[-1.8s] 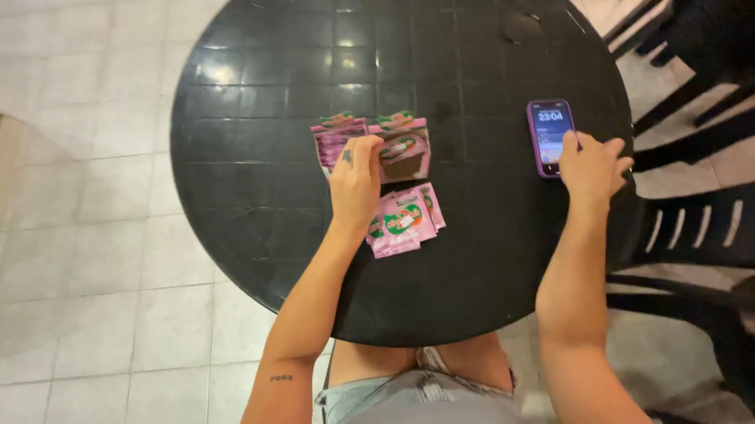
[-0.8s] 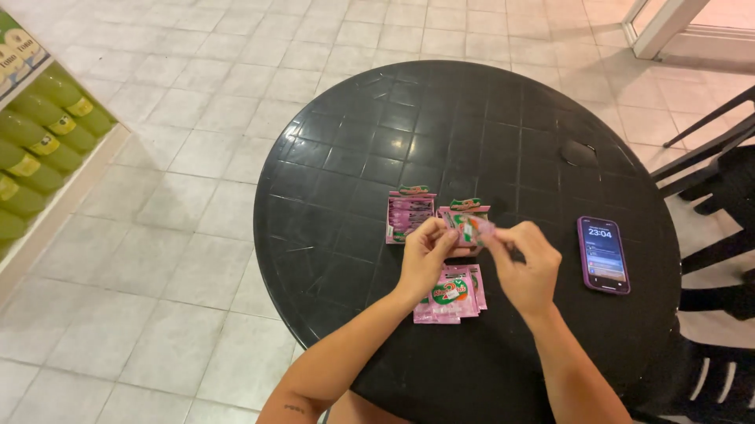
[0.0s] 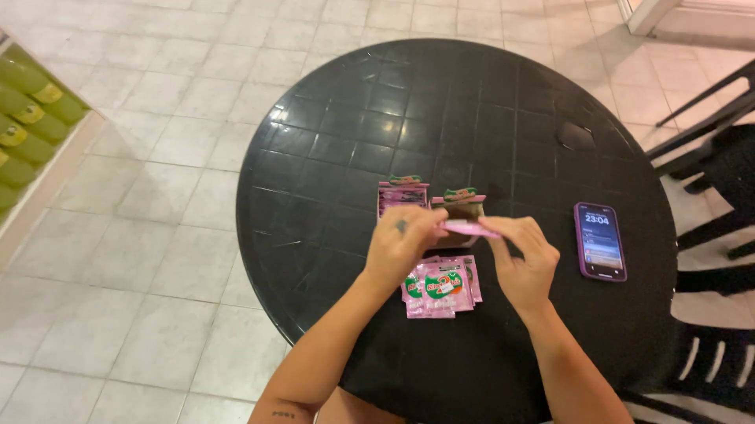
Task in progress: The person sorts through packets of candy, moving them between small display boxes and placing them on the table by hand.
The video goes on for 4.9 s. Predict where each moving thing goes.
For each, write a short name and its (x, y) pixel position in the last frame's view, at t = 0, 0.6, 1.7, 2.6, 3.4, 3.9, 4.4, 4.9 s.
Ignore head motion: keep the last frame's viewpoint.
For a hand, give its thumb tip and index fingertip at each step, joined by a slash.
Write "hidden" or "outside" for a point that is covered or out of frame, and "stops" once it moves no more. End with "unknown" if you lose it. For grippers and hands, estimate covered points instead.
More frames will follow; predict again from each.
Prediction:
pink candy packet: (446, 285) (446, 285) (446, 285) (467, 283) (464, 209) (462, 212) (458, 211) hidden
left hand: (441, 226)/(446, 212) (444, 232)/(439, 228) (439, 236)/(446, 213) (435, 238)/(443, 212) (437, 229)/(437, 232) (439, 233)/(444, 230) (464, 255)/(470, 227) (434, 265)/(461, 225)
right hand: (486, 223)/(480, 225) (472, 219)/(470, 214) (463, 249)/(460, 249) (478, 272)/(476, 268) (493, 207)/(491, 213) (490, 211)/(481, 217) (472, 215)/(475, 219) (465, 277)/(469, 268)

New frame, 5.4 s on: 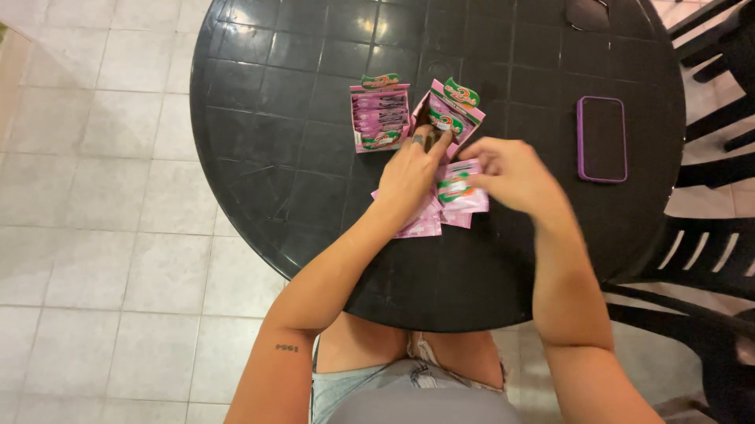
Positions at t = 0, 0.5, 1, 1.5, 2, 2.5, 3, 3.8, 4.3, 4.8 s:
pink candy packet: (461, 186) (462, 105) (456, 108) hidden hidden hidden hidden hidden hidden hidden
pink candy packet: (458, 218) (458, 218) (458, 218) (456, 205) (486, 102) (447, 105) hidden hidden hidden hidden
pink candy packet: hidden hidden hidden hidden hidden hidden (415, 210) (466, 154) (444, 121) (444, 113)
left hand: (431, 160)/(449, 134) (440, 153)/(452, 130) (437, 153)/(445, 138) (433, 154)/(439, 140) (426, 157)/(438, 139) (434, 160)/(442, 150) (415, 171)/(443, 138) (418, 166)/(449, 140) (433, 159)/(442, 147) (429, 153)/(432, 154)
right hand: (472, 184)/(463, 158) (494, 108)/(492, 103) (485, 119)/(483, 115) (458, 205)/(466, 181) (509, 104)/(517, 103) (460, 123)/(457, 108) (444, 217)/(432, 192) (492, 144)/(495, 146) (462, 121)/(462, 118) (460, 127)/(463, 129)

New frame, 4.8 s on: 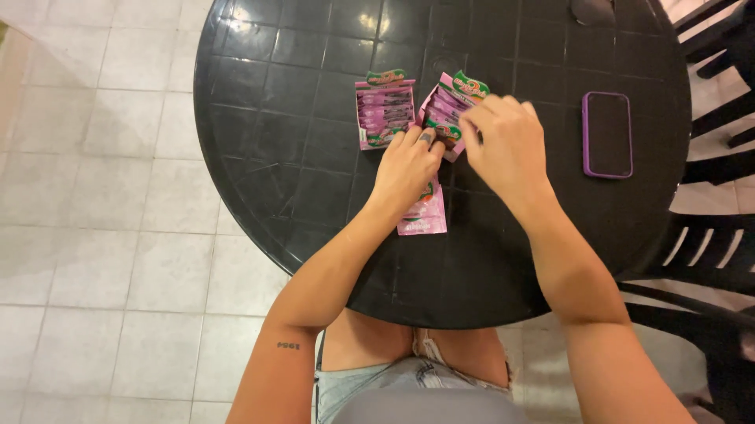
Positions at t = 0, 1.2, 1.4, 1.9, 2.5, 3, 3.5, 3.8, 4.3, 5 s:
pink candy packet: (425, 204) (459, 108) (455, 105) (457, 107) (447, 127) hidden hidden hidden hidden hidden
pink candy packet: (422, 225) (422, 225) (422, 225) (422, 225) (422, 225) (422, 225) (422, 225) (422, 225) (425, 219) (491, 104)
left hand: (433, 151)/(436, 152) (428, 151)/(431, 152) (432, 150)/(435, 147) (433, 147)/(435, 149) (429, 154)/(435, 155) (441, 149)/(442, 157) (449, 159)/(448, 155) (443, 155)/(449, 162) (442, 160)/(441, 163) (425, 169)/(449, 132)
right hand: (464, 124)/(468, 127) (486, 113)/(487, 112) (478, 109)/(479, 108) (481, 112)/(474, 114) (465, 128)/(460, 127) (456, 137)/(449, 138) (456, 147)/(461, 129) (466, 137)/(467, 124) (420, 228)/(433, 190) (503, 106)/(521, 99)

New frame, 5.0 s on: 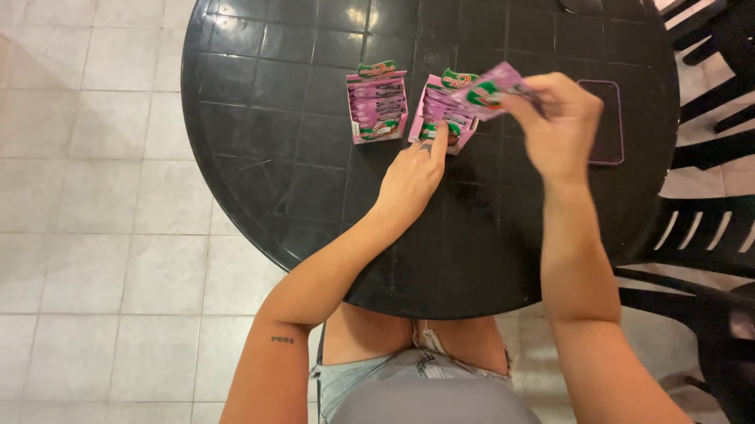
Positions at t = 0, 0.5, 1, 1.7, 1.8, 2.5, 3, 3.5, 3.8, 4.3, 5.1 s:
pink candy display box: (446, 114) (445, 115) (450, 114) (450, 114) (450, 114) (450, 114) (461, 91) (519, 3) stops
pink candy display box: (377, 106) (377, 106) (377, 106) (377, 106) (377, 106) (377, 106) (377, 106) (379, 106) (407, 110) (425, 119) (438, 121)
pink candy packet: (492, 92) (459, 108) (442, 127) hidden hidden hidden hidden hidden hidden hidden hidden
pink candy packet: hidden hidden hidden hidden hidden hidden hidden hidden hidden (424, 138) (447, 129)
left hand: (420, 162)/(443, 124) (430, 159)/(443, 135) (424, 165)/(434, 161) (414, 121)/(424, 128) (412, 114)/(423, 124) (430, 125)/(430, 118) (376, 129)/(315, 44) (375, 147)/(362, 90) (402, 149)/(391, 94) (416, 156)/(408, 101) (416, 140)/(408, 146)
right hand: (498, 96)/(515, 89) (473, 112)/(481, 108) (455, 125)/(458, 125) (447, 133)/(453, 139) (449, 127)/(454, 138) (451, 128)/(454, 124) (465, 126)/(474, 67) (501, 31)/(547, 12) (473, 70)/(477, 78) (430, 128)/(441, 130) (465, 112)/(461, 120)

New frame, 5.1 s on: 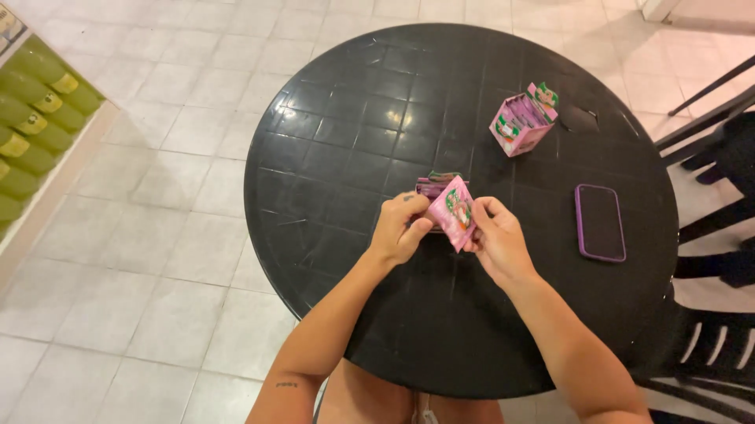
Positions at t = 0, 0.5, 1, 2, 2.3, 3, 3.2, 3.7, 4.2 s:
pink candy packet: (454, 212) (452, 204) (498, 187) (476, 233) (476, 233) (476, 233) (476, 233) (476, 233) hidden
pink candy packet: hidden hidden hidden (451, 208) (470, 209) (471, 211) (471, 233) (495, 209) (484, 219)
left hand: (430, 219)/(423, 224) (443, 204)/(430, 223) (437, 210)/(439, 198) (432, 204)/(431, 205) (453, 215)/(447, 203) (455, 219)/(453, 195) (453, 226)/(468, 212) (441, 213)/(442, 201) (436, 206)/(433, 210)
right hand: (475, 202)/(471, 208) (445, 226)/(463, 213) (505, 198)/(515, 189) (475, 222)/(480, 202) (465, 221)/(470, 210) (477, 218)/(490, 227) (476, 229)/(483, 204) (496, 211)/(510, 189) (487, 222)/(507, 198)

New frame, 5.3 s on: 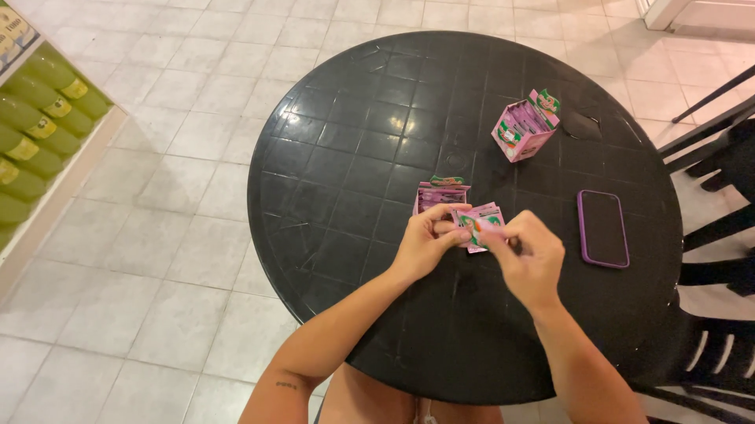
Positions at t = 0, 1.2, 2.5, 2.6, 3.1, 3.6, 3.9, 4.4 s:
pink candy packet: (474, 226) (497, 219) (479, 242) stops
pink candy packet: hidden hidden hidden (446, 210) (473, 209) (474, 217) (465, 222) (466, 221)
left hand: (470, 235)/(469, 208) (446, 211)/(453, 197) (444, 205)/(438, 213) (439, 201)/(435, 210) (447, 210)/(446, 217) (453, 215)/(454, 227) (450, 211)/(451, 224) (436, 211)/(443, 211)
right hand: (477, 230)/(494, 242) (505, 212)/(519, 190) (454, 228)/(461, 201) (454, 228)/(460, 203) (486, 216)/(493, 226) (489, 222)/(499, 231) (477, 232)/(486, 240) (470, 231)/(485, 211)

